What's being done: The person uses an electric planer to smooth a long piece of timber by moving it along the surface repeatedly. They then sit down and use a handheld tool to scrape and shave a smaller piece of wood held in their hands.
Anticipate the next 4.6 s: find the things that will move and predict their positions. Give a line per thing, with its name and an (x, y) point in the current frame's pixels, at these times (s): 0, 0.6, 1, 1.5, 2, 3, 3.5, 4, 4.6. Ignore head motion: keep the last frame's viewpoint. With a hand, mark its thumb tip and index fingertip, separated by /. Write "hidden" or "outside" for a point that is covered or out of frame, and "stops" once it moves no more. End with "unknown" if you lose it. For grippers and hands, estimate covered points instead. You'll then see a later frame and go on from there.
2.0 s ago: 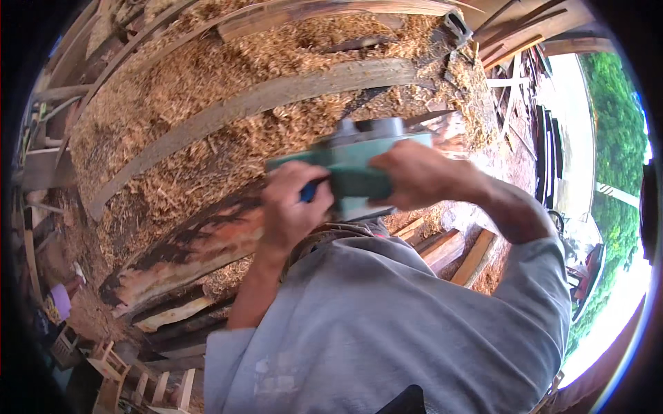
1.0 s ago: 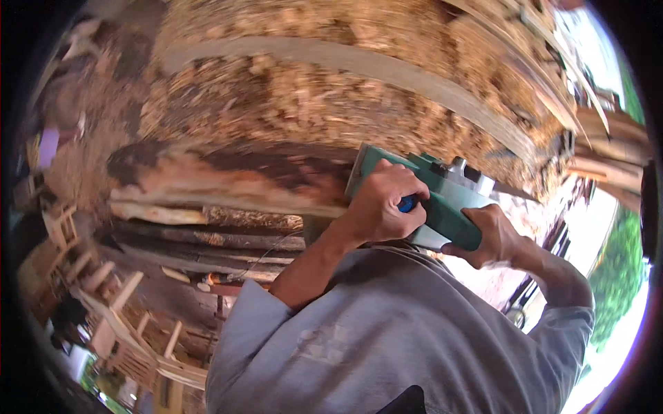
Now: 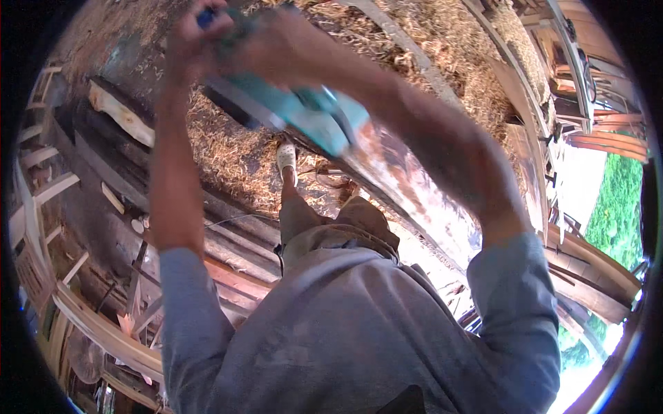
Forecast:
green electric planer: (278, 83) (478, 264) (462, 221) (320, 60) (409, 180) (452, 195) (254, 51) (353, 132) (497, 290)
left hand: (224, 20)/(221, 10) (494, 269)/(496, 262) (487, 191)/(484, 184) outside (379, 102)/(382, 106) (473, 159)/(471, 154) outside (269, 69)/(266, 62) (509, 291)/(509, 288)
right hand: (253, 66)/(253, 62) (478, 294)/(481, 291) (467, 259)/(471, 252) (301, 66)/(295, 48) (403, 214)/(398, 190) (461, 235)/(463, 219) (194, 32)/(200, 21) (341, 170)/(338, 157) (494, 310)/(500, 305)

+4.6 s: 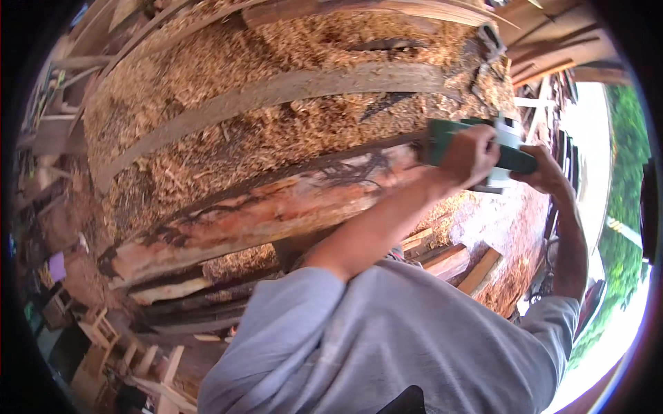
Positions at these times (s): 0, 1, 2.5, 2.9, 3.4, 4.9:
green electric planer: (485, 153) (210, 234) (494, 179) (413, 198) (221, 255) (292, 210)
left hand: (497, 144)/(493, 139) (193, 216)/(193, 211) (495, 189)/(498, 181) (399, 221)/(402, 214) (213, 264)/(211, 259) (273, 196)/(268, 192)
right hand: (512, 177)/(517, 161) (241, 266)/(251, 243) (516, 205)/(520, 192) (446, 241)/(453, 223) (253, 295)/(261, 270) (354, 234)/(364, 217)

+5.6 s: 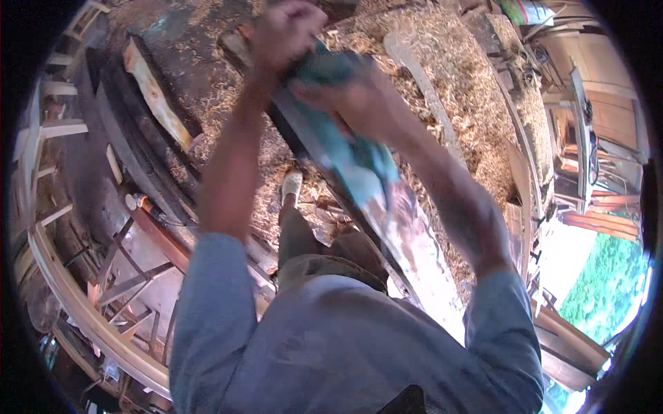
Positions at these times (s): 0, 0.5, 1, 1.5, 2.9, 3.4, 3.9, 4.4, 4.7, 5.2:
green electric planer: (334, 114) (414, 237) (447, 285) (344, 116) (440, 258) (286, 93) (419, 252) (462, 341) (455, 340) (442, 300)
left hand: (322, 16)/(320, 19) (424, 162)/(420, 160) (467, 269)/(468, 263) (313, 2)/(314, 7) (442, 218)/(454, 203) (250, 20)/(255, 2) (397, 197)/(395, 183) (470, 345)/(472, 344) (460, 347)/(463, 345) (439, 300)/(445, 299)
right hand: (301, 98)/(315, 101) (408, 256)/(410, 232) (443, 322)/(451, 312) (331, 93)/(312, 81) (436, 286)/(440, 270) (241, 78)/(254, 70) (420, 289)/(418, 282) (455, 363)/(460, 357) (450, 365)/(456, 361) (433, 336)/(440, 330)

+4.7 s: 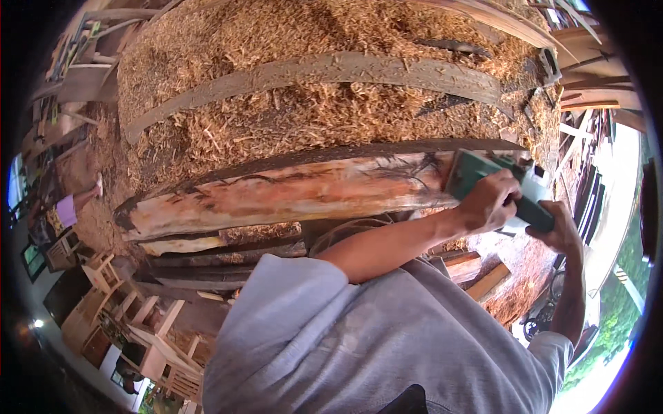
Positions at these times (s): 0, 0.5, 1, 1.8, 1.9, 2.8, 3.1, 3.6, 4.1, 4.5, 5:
green electric planer: (502, 194) (317, 211) (166, 223) (183, 213) (215, 213) (312, 201) (220, 205) (149, 221) (143, 205) (290, 196) (523, 189)
left hand: (511, 203)/(514, 197) (301, 221)/(299, 216) (159, 218)/(155, 213) (138, 220)/(137, 213) (175, 208)/(169, 200) (302, 208)/(302, 192) (211, 214)/(207, 200) (146, 217)/(139, 205) (111, 212)/(106, 202) (231, 191)/(228, 170) (535, 198)/(535, 189)
right hand: (530, 233)/(537, 218) (346, 265)/(362, 246) (172, 254)/(180, 240) (155, 255)/(166, 241) (209, 249)/(220, 233) (348, 249)/(365, 227) (248, 255)/(261, 234) (158, 250)/(165, 234) (118, 244)/(123, 233) (283, 244)/(298, 227) (549, 223)/(553, 212)

